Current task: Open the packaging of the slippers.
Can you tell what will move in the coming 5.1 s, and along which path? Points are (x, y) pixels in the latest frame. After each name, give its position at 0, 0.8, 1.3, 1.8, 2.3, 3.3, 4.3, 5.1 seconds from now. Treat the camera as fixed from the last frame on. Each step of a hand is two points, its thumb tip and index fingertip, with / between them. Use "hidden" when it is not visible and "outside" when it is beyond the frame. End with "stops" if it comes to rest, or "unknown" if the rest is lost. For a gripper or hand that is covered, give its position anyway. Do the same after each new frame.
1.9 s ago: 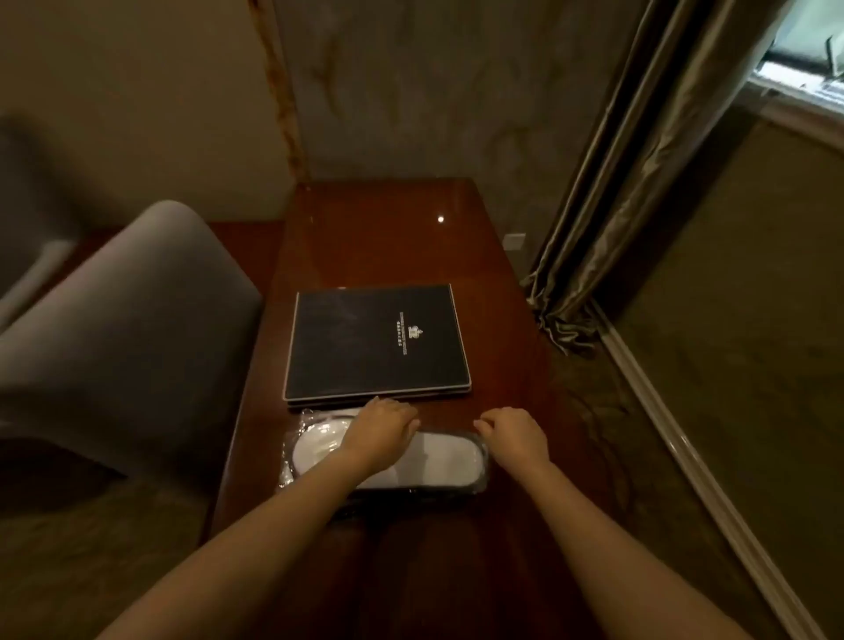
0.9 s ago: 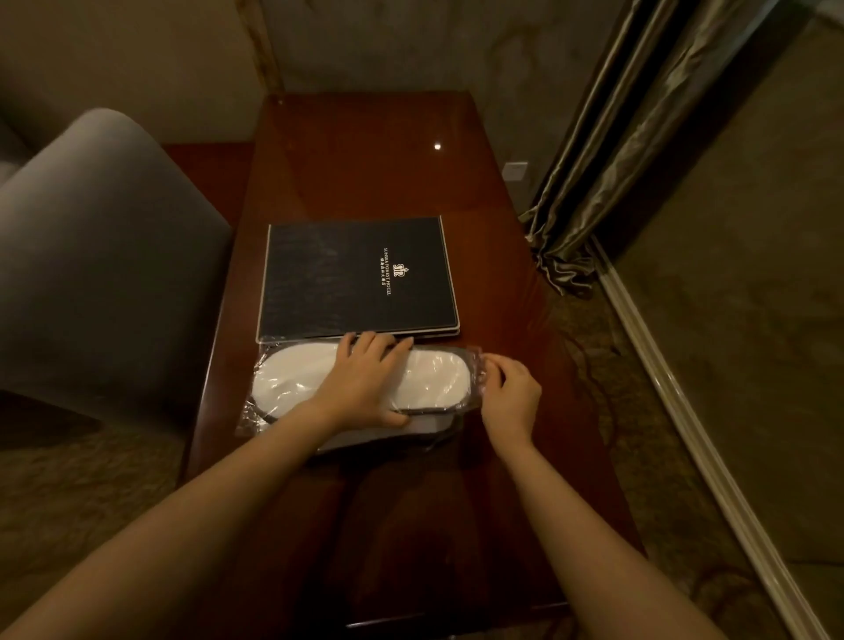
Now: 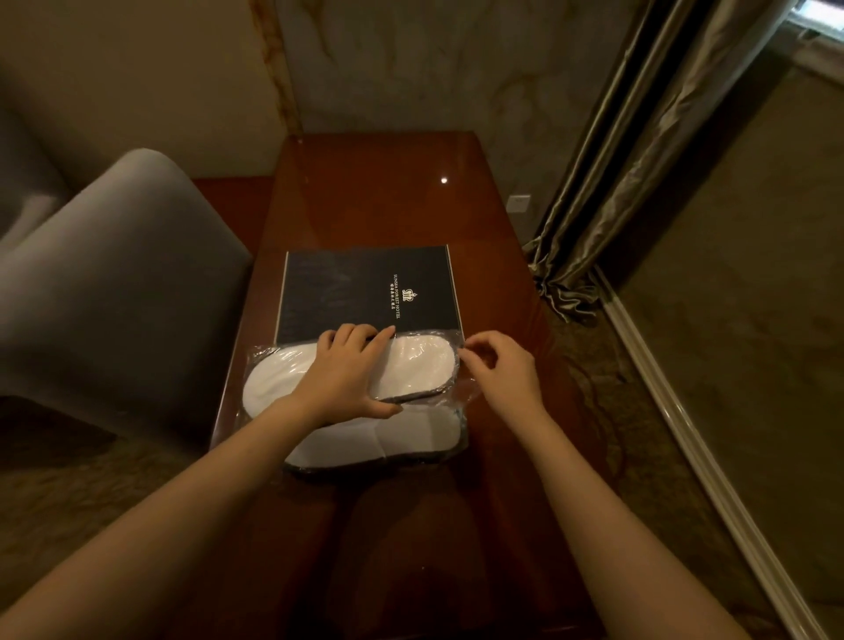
white slipper with dark trim: (351, 373) (409, 372) (485, 306) (477, 245) (424, 298) (418, 316) stops
stacked pair of white slippers: (377, 439) (377, 439) (377, 439) (377, 439) (377, 439) (366, 442) (338, 398) (331, 410)
clear plastic wrapper: (359, 373) (363, 368) (367, 332) (380, 321) (388, 331) (356, 338) stops
clear plastic wrapper: (377, 442) (377, 442) (377, 442) (377, 442) (377, 442) (363, 445) (349, 397) (346, 408)
left hand: (401, 406)/(391, 323) (408, 404)/(407, 318) (397, 362)/(383, 287) (428, 339)/(396, 284) (382, 336)/(374, 308) (432, 468)/(430, 397) (404, 422)/(394, 338) (395, 444)/(392, 352)
right hand: (463, 348)/(465, 340) (439, 346)/(441, 333) (519, 284)/(520, 275) (524, 259)/(528, 250) (457, 322)/(461, 317) (440, 426)/(453, 406) (471, 392)/(466, 389) (482, 345)/(479, 341)

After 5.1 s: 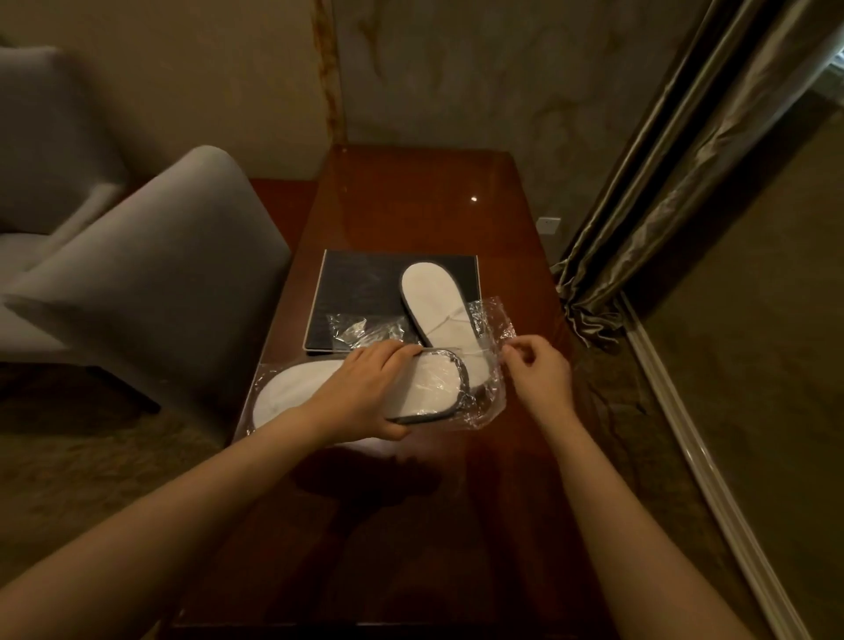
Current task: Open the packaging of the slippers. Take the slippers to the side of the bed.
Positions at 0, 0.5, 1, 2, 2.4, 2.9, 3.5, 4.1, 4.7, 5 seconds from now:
white slipper with dark trim: (443, 318) (443, 318) (443, 318) (443, 318) (443, 318) (443, 318) (457, 317) (387, 292) outside outside
stacked pair of white slippers: (359, 392) (377, 380) (387, 381) (498, 396) (509, 326) (518, 296) (503, 313) (446, 269) outside outside
clear plastic wrapper: (372, 393) (369, 383) (358, 382) (363, 392) (380, 410) (397, 460) stops
left hand: (416, 430)/(421, 344) (422, 425)/(427, 336) (421, 423)/(432, 338) (414, 427)/(420, 351) (424, 468)/(427, 391) (443, 333)/(429, 327) (447, 330)/(418, 332) (375, 295)/(352, 300) outside outside
right hand: (506, 346)/(503, 342) (465, 363)/(466, 354) (438, 355)/(435, 353) (514, 378)/(510, 377) (532, 331)/(536, 329) (534, 304)/(537, 306) (519, 317)/(518, 322) (463, 278)/(465, 280) outside outside

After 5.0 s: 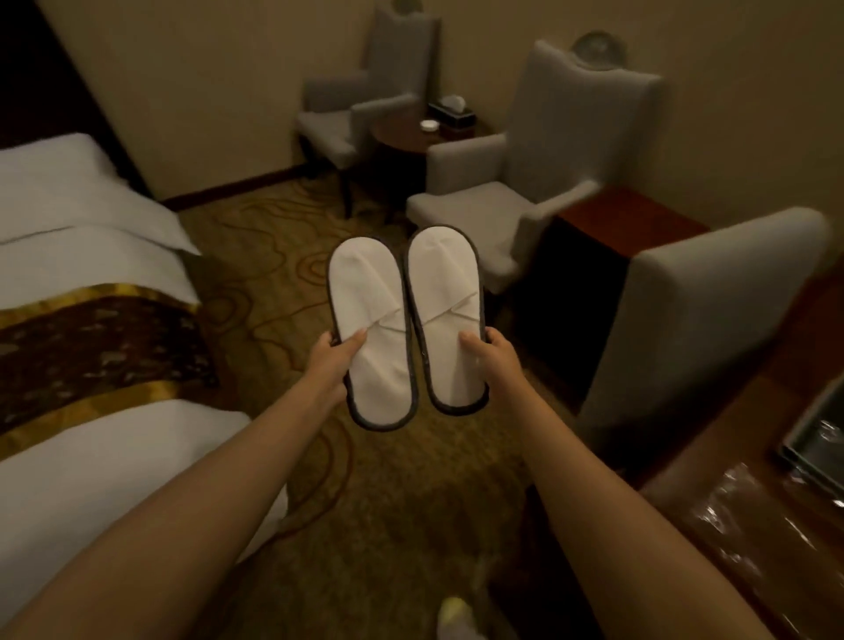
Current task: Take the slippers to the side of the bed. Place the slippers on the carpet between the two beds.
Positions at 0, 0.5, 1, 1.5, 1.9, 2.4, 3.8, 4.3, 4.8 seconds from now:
white slipper with dark trim: (373, 331) (298, 262) (266, 210) (216, 187) (202, 196) (249, 258) (285, 365) (277, 296) (218, 245)
stacked pair of white slippers: (447, 318) (363, 253) (315, 205) (253, 184) (217, 192) (237, 251) (263, 367) (267, 298) (267, 298)
left hand: (366, 329)/(346, 330) (294, 273)/(282, 281) (263, 224)/(255, 238) (217, 206)/(213, 215) (202, 214)/(197, 228) (250, 277)/(250, 290) (287, 377)/(288, 389) (274, 320)/(268, 332) (212, 271)/(199, 281)
right hand: (459, 330)/(465, 332) (371, 252)/(376, 257) (321, 197)/(325, 204) (260, 178)/(261, 181) (227, 185)/(229, 192) (247, 247)/(245, 255) (265, 361)/(255, 361) (260, 316)/(246, 326) (190, 259)/(184, 269)

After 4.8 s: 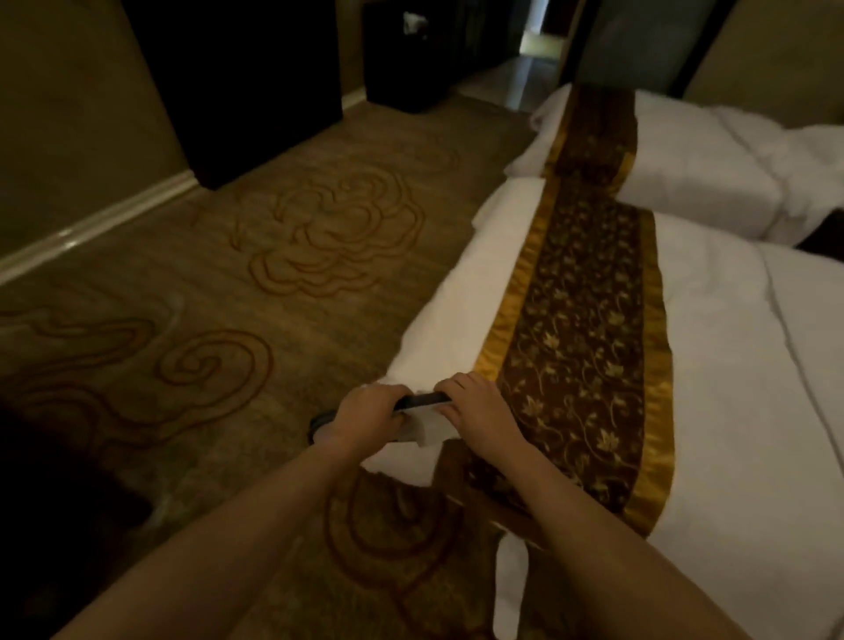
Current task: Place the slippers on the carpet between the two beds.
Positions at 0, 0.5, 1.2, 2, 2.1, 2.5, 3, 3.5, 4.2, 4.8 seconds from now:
white slipper with dark trim: (402, 417) (359, 283) (317, 155) (417, 99) (426, 95) (462, 82) (510, 80) (562, 85) (620, 123) (628, 206)
left hand: (404, 409)/(411, 396) (358, 269)/(356, 266) (318, 148)/(315, 149) (418, 93)/(418, 96) (427, 89)/(425, 91) (463, 78)/(466, 81) (513, 76)/(513, 79) (566, 81)/(567, 84) (625, 120)/(626, 123) (635, 204)/(634, 208)
right hand: (437, 401)/(432, 391) (385, 262)/(384, 258) (338, 145)/(339, 144) (432, 93)/(432, 94) (441, 89)/(441, 90) (474, 77)/(475, 80) (522, 77)/(524, 80) (573, 84)/(575, 86) (629, 123)/(631, 127) (637, 209)/(638, 213)

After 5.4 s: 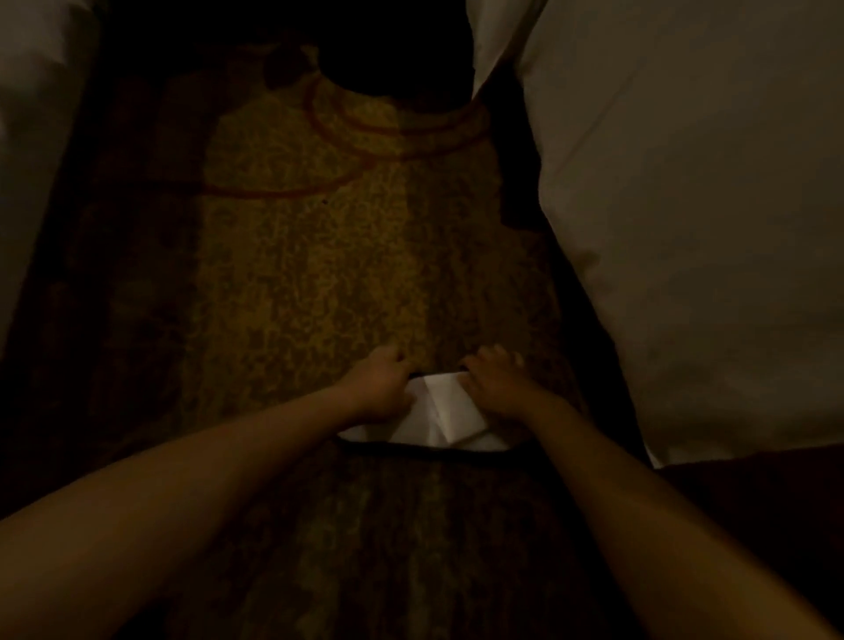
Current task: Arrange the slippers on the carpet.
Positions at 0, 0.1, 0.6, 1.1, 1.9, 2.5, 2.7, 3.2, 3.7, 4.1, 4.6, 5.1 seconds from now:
white slipper with dark trim: (433, 410) (436, 410) (422, 352) (425, 321) (428, 325) (428, 325) (428, 325) (428, 325) (428, 325) (428, 321) (446, 272) (412, 340)
white slipper with dark trim: hidden hidden (433, 421) (433, 411) (440, 435) (428, 385) (422, 370) (433, 435) (442, 452) stops
left hand: (417, 391)/(419, 359) (420, 401)/(419, 347) (413, 392)/(403, 310) (428, 361)/(414, 294) (402, 416)/(408, 386) (397, 403)/(397, 390) (428, 413)/(419, 390) (358, 399)/(350, 373) (385, 403)/(367, 367) (409, 345)/(407, 286) (420, 304)/(415, 291) (337, 274)/(346, 251)
right hand: (460, 374)/(462, 363) (460, 369)/(466, 341) (503, 369)/(524, 334) (469, 449)/(453, 375) (473, 415)/(482, 381) (480, 377)/(489, 375) (442, 368)/(444, 345) (457, 413)/(465, 390) (474, 421)/(485, 392) (475, 360)/(480, 360) (443, 326)/(459, 319) (467, 337)/(463, 314)

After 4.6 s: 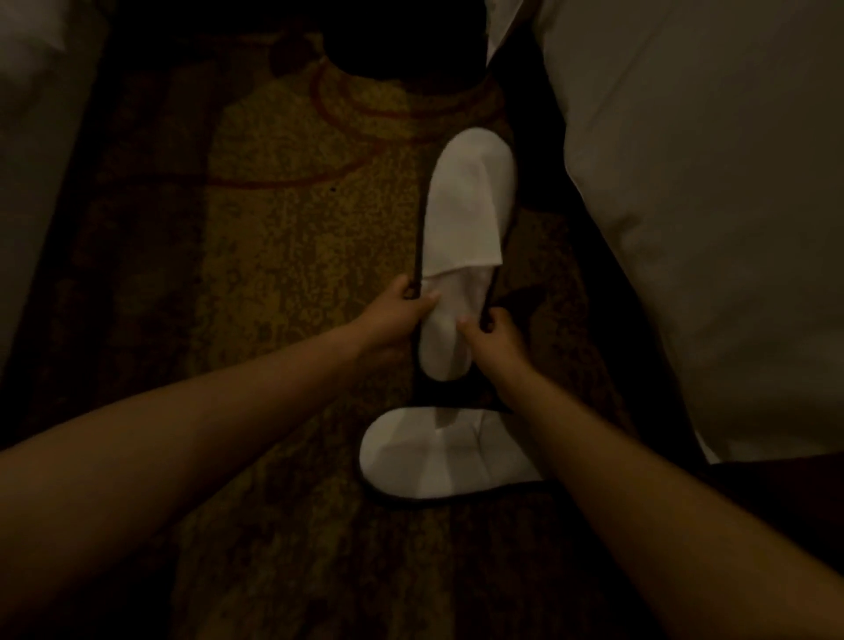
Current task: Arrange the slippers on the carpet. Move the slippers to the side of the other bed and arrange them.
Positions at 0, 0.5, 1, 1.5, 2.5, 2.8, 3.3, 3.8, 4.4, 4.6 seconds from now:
white slipper with dark trim: (464, 257) (429, 330) (465, 338) (467, 340) (467, 339) (467, 339) (467, 339) hidden hidden hidden
left hand: (436, 292)/(431, 279) (348, 262)/(357, 238) (381, 309)/(388, 285) (389, 321)/(388, 291) (408, 494)/(398, 412) (376, 461)/(358, 413) unknown
right hand: (462, 316)/(479, 309) (488, 326)/(483, 303) (524, 341)/(555, 295) (523, 354)/(550, 309) (574, 404)/(583, 391) (540, 448)/(565, 416) unknown

